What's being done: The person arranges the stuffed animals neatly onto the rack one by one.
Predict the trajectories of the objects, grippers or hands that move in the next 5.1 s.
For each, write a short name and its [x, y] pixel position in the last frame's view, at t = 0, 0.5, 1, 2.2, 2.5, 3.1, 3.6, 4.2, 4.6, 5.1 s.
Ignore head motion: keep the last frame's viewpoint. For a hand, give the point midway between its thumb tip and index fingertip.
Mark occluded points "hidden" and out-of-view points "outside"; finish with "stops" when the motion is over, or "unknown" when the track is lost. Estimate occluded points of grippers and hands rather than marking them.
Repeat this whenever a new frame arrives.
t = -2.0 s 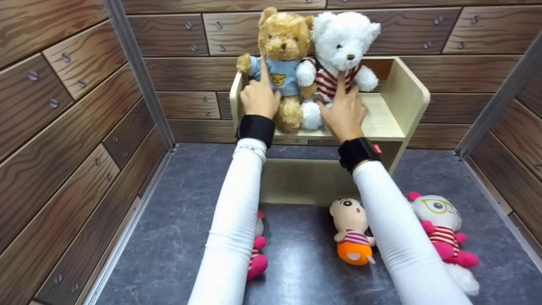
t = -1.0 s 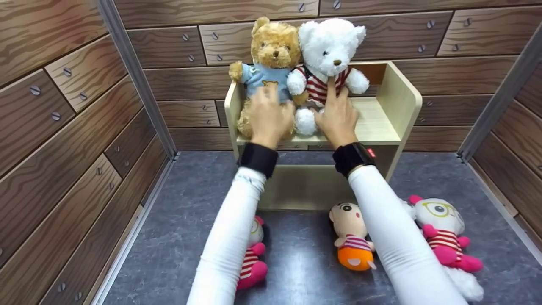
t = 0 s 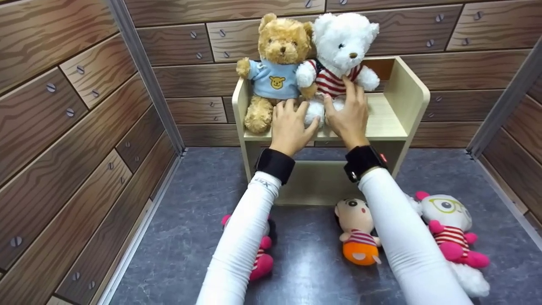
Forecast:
left hand: [320, 116] [283, 106] [286, 105] [320, 117] [319, 121] stops
right hand: [341, 92] [342, 92] [337, 93] [341, 93] [345, 92] [348, 100] [355, 131] [354, 151] [359, 163] [411, 203]

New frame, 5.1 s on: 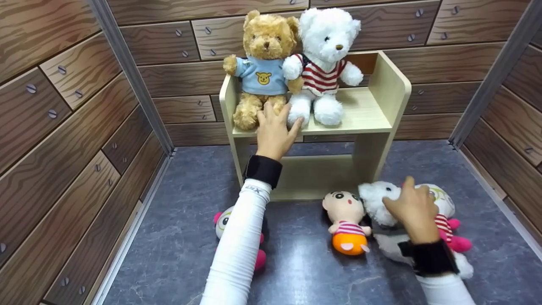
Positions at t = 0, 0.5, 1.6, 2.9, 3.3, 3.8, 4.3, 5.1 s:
white teddy bear in green shirt: [400, 227] [397, 225] [389, 245] [382, 239] [380, 226] [380, 219] [377, 211] [375, 157]
right hand: [397, 192] [392, 209] [399, 240] [390, 241] [389, 230] [385, 222] [381, 215] [376, 168]

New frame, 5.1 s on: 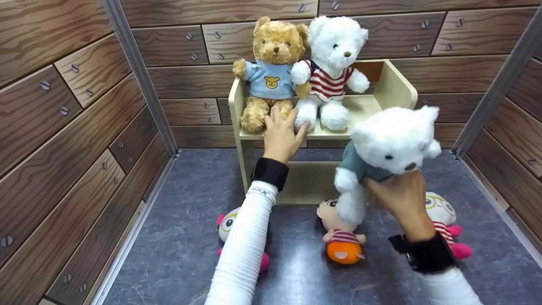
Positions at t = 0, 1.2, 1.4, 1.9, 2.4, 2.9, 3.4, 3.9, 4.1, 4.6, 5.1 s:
white teddy bear in green shirt: [381, 163] [379, 101] [380, 97] [377, 91] [373, 87] [375, 89] [377, 91] [377, 91] [378, 88] [375, 83] [375, 82]
left hand: [310, 121] [310, 121] [311, 121] [310, 121] [309, 121] [323, 119] [348, 78] [339, 78] [337, 81] [334, 85] [334, 86]
right hand: [381, 173] [385, 103] [385, 97] [383, 91] [383, 93] [381, 96] [381, 96] [381, 98] [381, 98] [383, 93] [382, 91]

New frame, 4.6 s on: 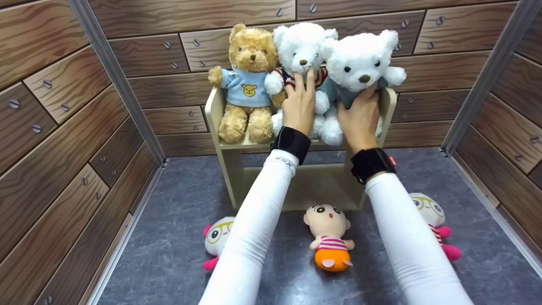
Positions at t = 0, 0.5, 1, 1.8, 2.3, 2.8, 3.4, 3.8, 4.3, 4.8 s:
left hand: [314, 90] [314, 91] [314, 93] [316, 95] [317, 94] [319, 98] [320, 95] [318, 100] [281, 124] [280, 121]
right hand: [364, 96] [363, 94] [360, 91] [356, 88] [343, 91] [344, 87] [340, 90] [333, 116] [325, 124] [325, 124]

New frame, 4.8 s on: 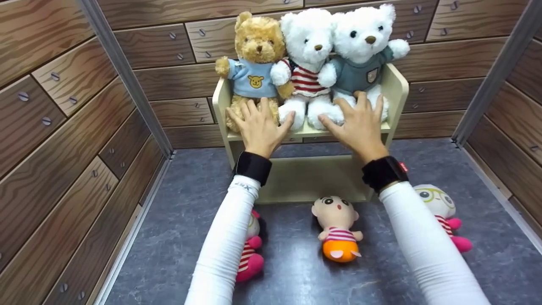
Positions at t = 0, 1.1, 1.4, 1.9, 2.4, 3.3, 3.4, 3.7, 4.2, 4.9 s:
pink and white panda plush with yellow glasses: [249, 247] [233, 248] [232, 248] [240, 247] [252, 232] [273, 176] [271, 174] [265, 170] [265, 162] [265, 159]
left hand: [287, 113] [251, 231] [244, 229] [244, 232] [258, 220] [276, 177] [273, 175] [267, 173] [266, 165] [266, 159]
right hand: [333, 115] [335, 115] [335, 115] [369, 97] [399, 86] stops

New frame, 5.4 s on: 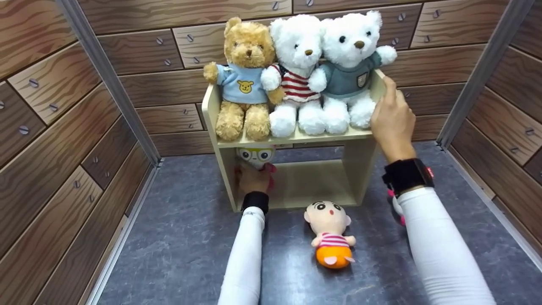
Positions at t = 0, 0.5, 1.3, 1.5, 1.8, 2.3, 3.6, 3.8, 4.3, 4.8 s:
left hand: [261, 165] [260, 166] [212, 116] [218, 104] [221, 105] [222, 105] [221, 104] [222, 103] [220, 102] [222, 108]
right hand: [388, 93] [387, 94] [387, 93] [386, 92] [387, 92] [389, 109] [336, 199] [328, 219] [331, 223] [325, 223]

